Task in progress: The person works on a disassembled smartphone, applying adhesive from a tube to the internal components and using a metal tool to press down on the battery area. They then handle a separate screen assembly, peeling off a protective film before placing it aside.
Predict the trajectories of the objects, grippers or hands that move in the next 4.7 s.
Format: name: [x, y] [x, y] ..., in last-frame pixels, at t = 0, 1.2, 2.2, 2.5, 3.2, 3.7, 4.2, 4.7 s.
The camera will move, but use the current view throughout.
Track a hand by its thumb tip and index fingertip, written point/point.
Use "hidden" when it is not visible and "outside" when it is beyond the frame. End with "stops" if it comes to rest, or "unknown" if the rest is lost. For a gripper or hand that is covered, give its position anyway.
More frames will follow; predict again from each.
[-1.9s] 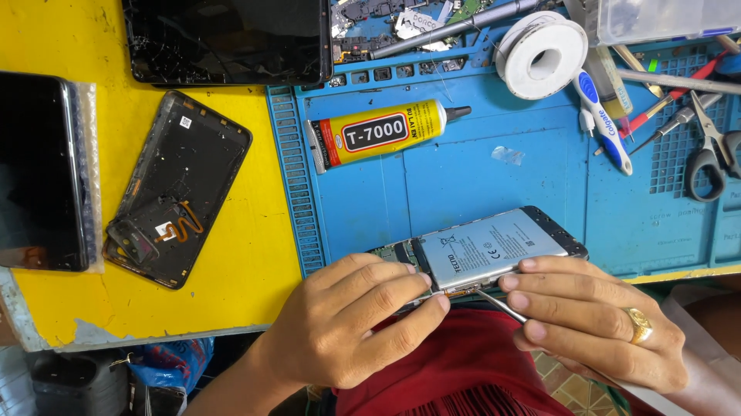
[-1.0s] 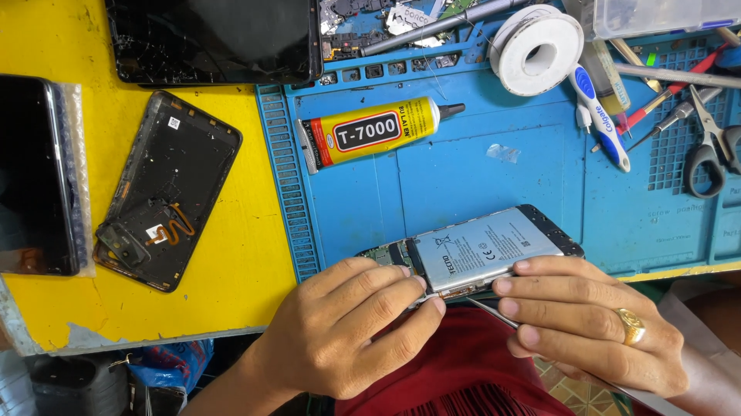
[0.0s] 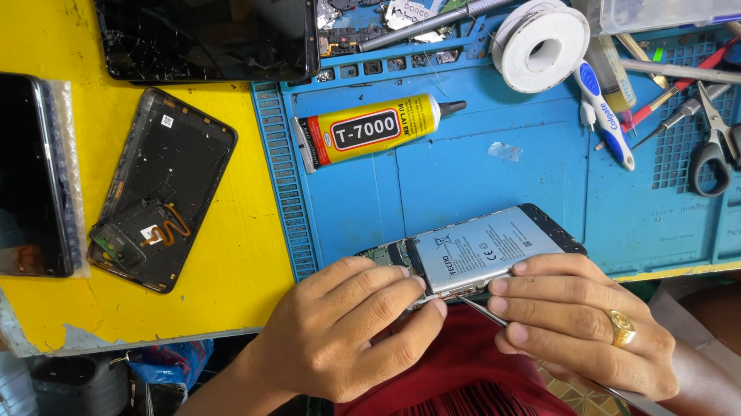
long metal tweezers: [542, 348] [556, 340] [538, 341] [524, 341] [524, 336] [526, 337] [532, 338] [554, 333]
left hand: [433, 312]/[437, 312] [425, 306]/[435, 301] [406, 300]/[409, 299] [399, 303]/[407, 302] [401, 302]/[403, 302] [411, 299]/[426, 290] [424, 294]/[427, 293] [430, 295]/[431, 294]
right hand: [498, 344]/[505, 327] [533, 344]/[518, 319] [532, 363]/[493, 323] [502, 353]/[477, 325] [516, 354]/[481, 319] [517, 353]/[479, 318] [528, 351]/[484, 321] [530, 346]/[510, 315]

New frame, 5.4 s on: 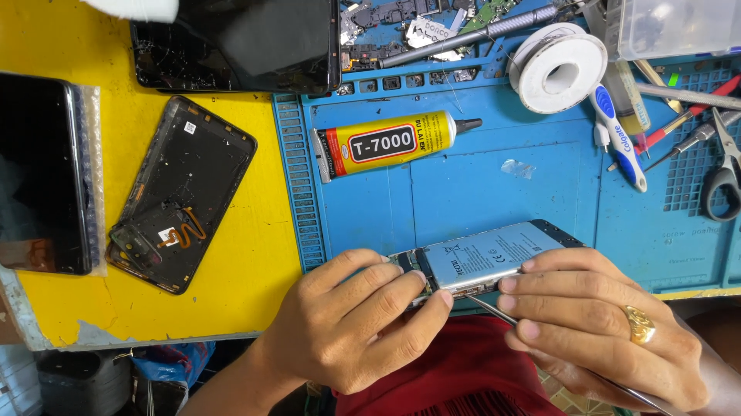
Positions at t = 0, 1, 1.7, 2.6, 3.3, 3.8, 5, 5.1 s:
long metal tweezers: [559, 350] [550, 348] [544, 346] [521, 354] [517, 355] [518, 355] [524, 351] [528, 351]
left hand: [444, 301]/[445, 301] [425, 296]/[430, 294] [419, 301]/[419, 296] [410, 305]/[415, 304] [403, 302]/[412, 307] [408, 297]/[415, 310] [412, 293]/[420, 302] [415, 295]/[420, 303]
right hand: [520, 352]/[513, 331] [497, 340]/[499, 315] [498, 337]/[491, 315] [489, 358]/[469, 326] [480, 362]/[465, 328] [477, 358]/[470, 329] [493, 357]/[475, 326] [504, 363]/[488, 325]

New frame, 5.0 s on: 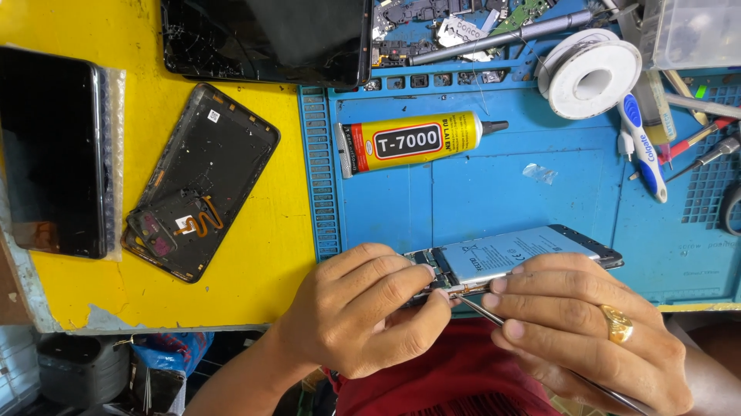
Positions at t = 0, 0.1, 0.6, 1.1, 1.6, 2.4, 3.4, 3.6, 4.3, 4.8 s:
long metal tweezers: [552, 356] [555, 355] [559, 351] [560, 350] [565, 348] [573, 345] [584, 344] [591, 337] [620, 303] [624, 306]
left hand: [439, 293]/[447, 302] [441, 295]/[446, 303] [441, 302]/[445, 304] [458, 302]/[465, 300] [456, 300]/[467, 298] [461, 301]/[468, 300] [464, 305]/[478, 298] [466, 307]/[478, 299] [463, 270]/[456, 263] [464, 275]/[460, 269]
right hand: [520, 360]/[501, 329] [529, 367]/[514, 328] [525, 354]/[517, 326] [531, 354]/[521, 329] [530, 352]/[526, 326] [538, 353]/[536, 322] [548, 353]/[549, 323] [549, 350]/[550, 322] [546, 297]/[550, 276] [546, 295]/[554, 280]

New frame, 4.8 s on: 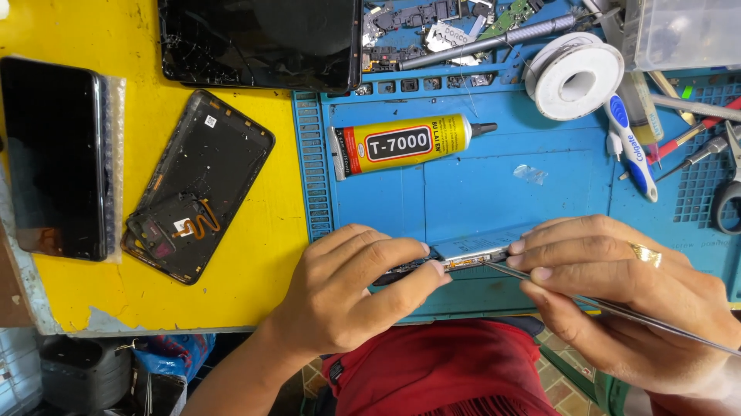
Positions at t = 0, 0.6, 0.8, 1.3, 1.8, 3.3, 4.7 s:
opened smartphone with exposed battery: [477, 251] [486, 253] [488, 252] [487, 250] [486, 253] [473, 293] [507, 272]
long metal tweezers: [602, 305] [611, 307] [611, 310] [612, 308] [615, 311] [594, 185] [594, 185]
left hand: [448, 276]/[443, 270] [433, 254]/[446, 274] [438, 256]/[452, 275] [448, 259]/[454, 265] [452, 270]/[458, 268] [453, 337]/[448, 312] [489, 255]/[511, 250]
right hand: [527, 295]/[534, 280] [533, 294]/[534, 282] [529, 299]/[534, 282] [527, 293]/[532, 280] [530, 293]/[537, 283] [526, 312]/[503, 285] [563, 304]/[541, 238]

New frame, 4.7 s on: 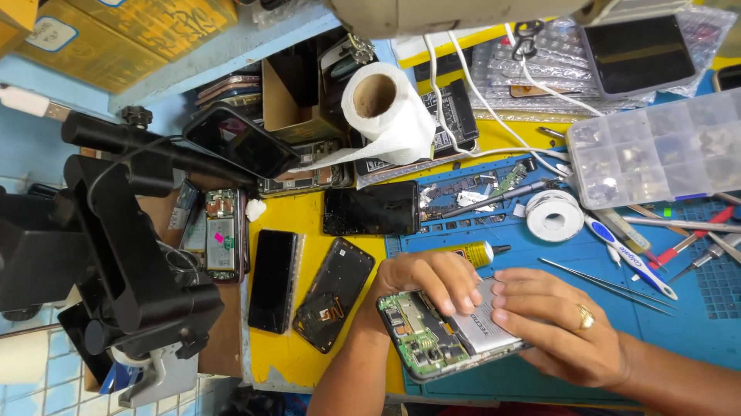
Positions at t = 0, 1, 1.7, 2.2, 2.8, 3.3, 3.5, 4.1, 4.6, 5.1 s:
opened smartphone with exposed battery: [463, 326] [455, 283] [459, 283] [458, 282] [456, 281] [455, 289] [455, 289] [469, 283] stops
left hand: [432, 311]/[447, 311] [474, 297]/[465, 281] [491, 306]/[477, 293] [489, 304]/[475, 291] [490, 298]/[476, 290] [480, 300]/[472, 294] [480, 297]/[479, 287] [473, 304]/[478, 288] [471, 302]/[474, 285] [468, 302]/[471, 286]
right hand: [518, 353]/[496, 314] [492, 309]/[481, 306] [497, 313]/[497, 312] [494, 311]/[496, 312] [490, 309]/[488, 303] [497, 309]/[498, 307] [501, 306]/[506, 306] [522, 301]/[531, 300] stops

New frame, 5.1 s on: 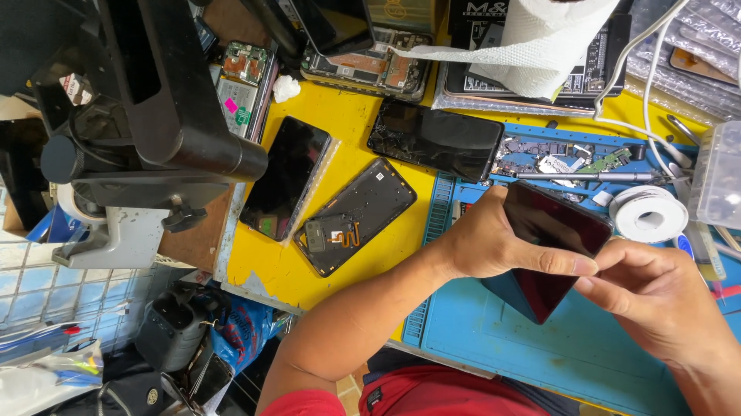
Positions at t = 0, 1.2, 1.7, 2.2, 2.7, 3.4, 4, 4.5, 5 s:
opened smartphone with exposed battery: [545, 250] [541, 252] [541, 249] [546, 227] [606, 200] [519, 322] [508, 361] [522, 328] [515, 333]
left hand: [584, 272]/[588, 255] [589, 266]/[588, 256] [601, 261]/[558, 256] [587, 213]/[582, 198] [398, 232]/[407, 208] [505, 344]/[518, 361] [503, 335]/[504, 323] [489, 360]/[504, 350] [475, 367]/[494, 355]
right hand: [582, 283]/[590, 285] [574, 284]/[580, 283] [575, 282]/[573, 276] [563, 264]/[576, 243] [622, 229]/[622, 197] [512, 381]/[512, 373] [541, 369]/[527, 342] [546, 358]/[526, 330] [590, 309]/[593, 285]

